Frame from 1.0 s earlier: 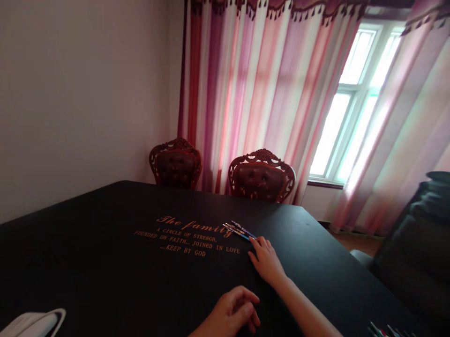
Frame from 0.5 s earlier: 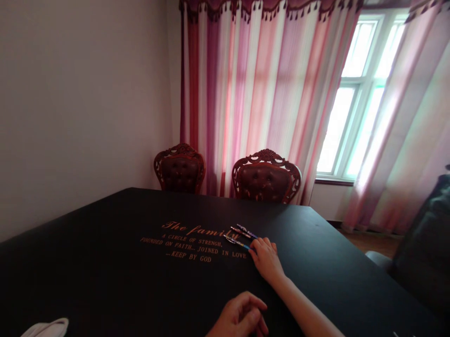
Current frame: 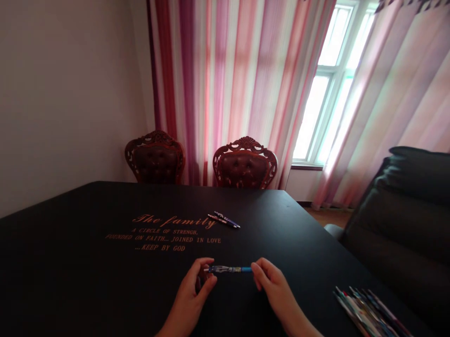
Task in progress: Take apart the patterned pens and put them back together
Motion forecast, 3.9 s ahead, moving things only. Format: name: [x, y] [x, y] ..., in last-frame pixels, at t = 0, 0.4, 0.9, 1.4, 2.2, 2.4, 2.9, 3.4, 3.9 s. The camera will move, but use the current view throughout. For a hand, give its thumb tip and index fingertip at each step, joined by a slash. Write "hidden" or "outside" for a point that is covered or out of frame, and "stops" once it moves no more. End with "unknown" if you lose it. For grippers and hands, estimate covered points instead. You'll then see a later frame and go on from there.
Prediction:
patterned barrel of blue pen: [221, 269] [226, 279] [223, 277] [222, 275] [223, 276] [222, 276] [221, 276] [208, 264] [218, 271]
blue pen grip: [246, 270] [250, 277] [248, 277] [249, 276] [249, 279] [250, 278] [250, 279] [263, 271] [263, 269]
left hand: [215, 273]/[214, 266] [217, 278]/[217, 283] [215, 274]/[215, 280] [215, 272]/[215, 278] [216, 271]/[215, 278] [215, 271]/[214, 278] [213, 270]/[213, 277] [203, 264]/[204, 265] [210, 275]/[212, 272]
right hand: [252, 263]/[256, 281] [255, 271]/[259, 294] [253, 277]/[254, 288] [258, 272]/[255, 287] [256, 275]/[257, 293] [254, 282]/[254, 282] [256, 282]/[257, 283] [268, 266]/[268, 268] [268, 266]/[268, 268]

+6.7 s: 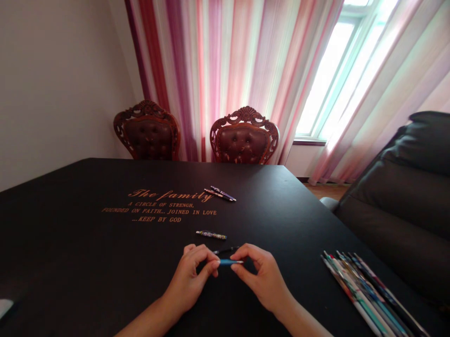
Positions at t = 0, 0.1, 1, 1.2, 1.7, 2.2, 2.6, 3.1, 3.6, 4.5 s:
blue pen grip: [226, 262] [226, 262] [228, 262] [228, 261] [228, 261] [226, 260] [202, 232] [203, 232] [217, 257] [217, 256]
white pen tip tube: [237, 262] [237, 262] hidden hidden [236, 259] [236, 257] [280, 220] [252, 235] [244, 242] [246, 245]
left hand: [220, 261]/[216, 275] [220, 261]/[217, 275] [224, 266]/[220, 268] [223, 266]/[220, 268] [223, 266]/[219, 270] [221, 266]/[217, 269] [199, 236]/[198, 234] [202, 239]/[201, 237] [208, 250]/[210, 241] [194, 238]/[198, 234]
right hand: [234, 266]/[233, 263] [234, 265]/[233, 263] [234, 262]/[234, 262] [236, 260]/[235, 261] [239, 257]/[238, 261] [241, 254]/[241, 260] [288, 223]/[284, 225] [261, 237]/[261, 237] [252, 244]/[254, 240] [262, 239]/[261, 242]

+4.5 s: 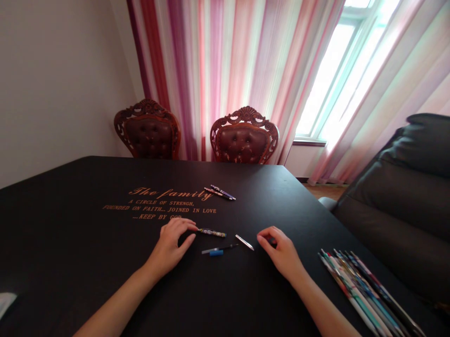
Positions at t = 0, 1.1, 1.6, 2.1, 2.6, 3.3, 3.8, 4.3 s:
blue pen grip: [217, 253] [215, 244] [218, 247] [219, 251] [220, 252] [222, 254] [223, 256] [226, 259]
white pen tip tube: [245, 242] [235, 242] [233, 247] [232, 250] [232, 251] [231, 254] [230, 256] [238, 248]
left hand: [194, 235]/[198, 231] [210, 244]/[212, 243] [214, 247]/[215, 246] [215, 252]/[217, 250] [217, 253]/[217, 252] [218, 256]/[218, 254] [220, 259]/[219, 258] [222, 261]/[220, 261]
right hand: [260, 236]/[260, 240] [246, 248]/[246, 249] [245, 251]/[244, 252] [244, 251]/[242, 251] [242, 252]/[240, 253] [237, 257]/[237, 257] [235, 259]/[234, 259] [232, 262]/[232, 262]

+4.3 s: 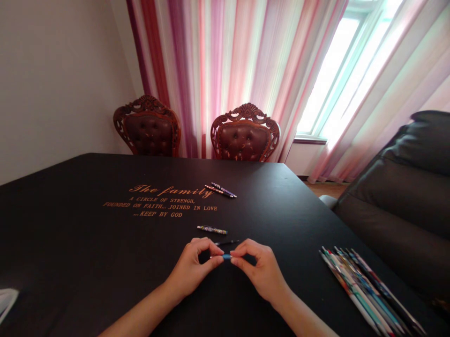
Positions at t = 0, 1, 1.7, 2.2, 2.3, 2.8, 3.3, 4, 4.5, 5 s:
blue pen grip: [226, 256] [260, 233] [256, 234] [253, 236] [251, 237] [240, 247] [251, 231] [258, 227] [255, 229] [253, 232]
pen ink refill: [225, 242] [221, 243] [223, 239] [223, 239] [224, 240] [222, 250] [230, 225] [238, 219] [233, 225] [231, 230]
white pen tip tube: [239, 246] [254, 231] [248, 234] [244, 237] [242, 239] [231, 249] [243, 229] [250, 223] [246, 227] [244, 231]
left hand: [223, 258]/[221, 259] [208, 245]/[208, 247] [208, 244]/[207, 247] [210, 244]/[208, 247] [210, 244]/[208, 248] [216, 252]/[214, 256] [207, 241]/[208, 221] [202, 232]/[205, 231] [206, 235]/[206, 231] [206, 236]/[206, 232]
right hand: [232, 259]/[232, 259] [266, 236]/[265, 232] [263, 237]/[263, 233] [262, 238]/[260, 234] [261, 239]/[260, 235] [249, 246]/[248, 243] [258, 235]/[256, 232] [266, 231]/[265, 228] [263, 233]/[261, 230] [261, 235]/[260, 231]

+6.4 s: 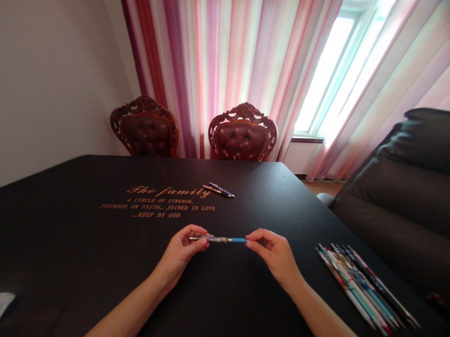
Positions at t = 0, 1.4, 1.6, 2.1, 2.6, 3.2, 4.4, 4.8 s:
patterned barrel of blue pen: [213, 239] [214, 240] [214, 241] [215, 242] [218, 241] [218, 239] [355, 238] [373, 267]
blue pen grip: [239, 241] [236, 242] [238, 244] [239, 244] [237, 242] [239, 241] [384, 265] [401, 294]
left hand: [210, 241]/[206, 234] [208, 240]/[203, 234] [209, 241]/[204, 234] [211, 244]/[205, 237] [206, 233]/[208, 231] [205, 235]/[208, 233] [210, 237]/[214, 233] [210, 237]/[215, 234]
right hand: [247, 242]/[247, 240] [245, 241]/[247, 251] [247, 239]/[249, 258] [247, 237]/[251, 263] [241, 244]/[243, 242] [243, 244]/[246, 242] [396, 275]/[392, 276] [413, 301]/[408, 305]

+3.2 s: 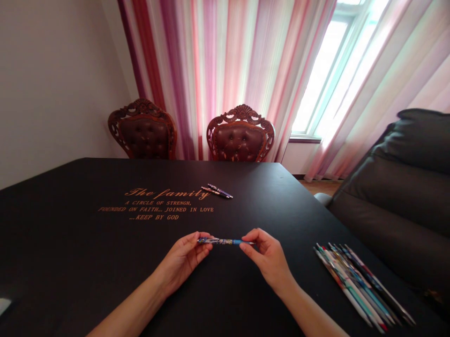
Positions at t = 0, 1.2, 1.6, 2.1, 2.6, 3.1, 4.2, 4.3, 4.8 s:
patterned barrel of blue pen: [217, 241] [352, 236] [369, 265] [366, 264] hidden hidden hidden hidden hidden
blue pen grip: [238, 242] [379, 262] [397, 291] [393, 295] hidden hidden hidden hidden hidden
patterned pen with black grip: [215, 193] [215, 193] [215, 193] [215, 193] [215, 193] [215, 193] [226, 241] [226, 242] [220, 237]
left hand: [204, 236]/[207, 235] [209, 238]/[213, 235] [209, 238]/[214, 235] [210, 238]/[214, 236] [207, 238]/[212, 239] [207, 240]/[211, 242] [214, 245]/[212, 246] [213, 245]/[211, 246] [206, 236]/[205, 242]
right hand: [242, 244]/[244, 242] [391, 272]/[388, 273] [408, 298]/[404, 302] [406, 302]/[401, 301] [306, 248]/[304, 243] [223, 204]/[223, 192] [245, 226]/[247, 249] [246, 227]/[251, 252] [241, 233]/[241, 246]

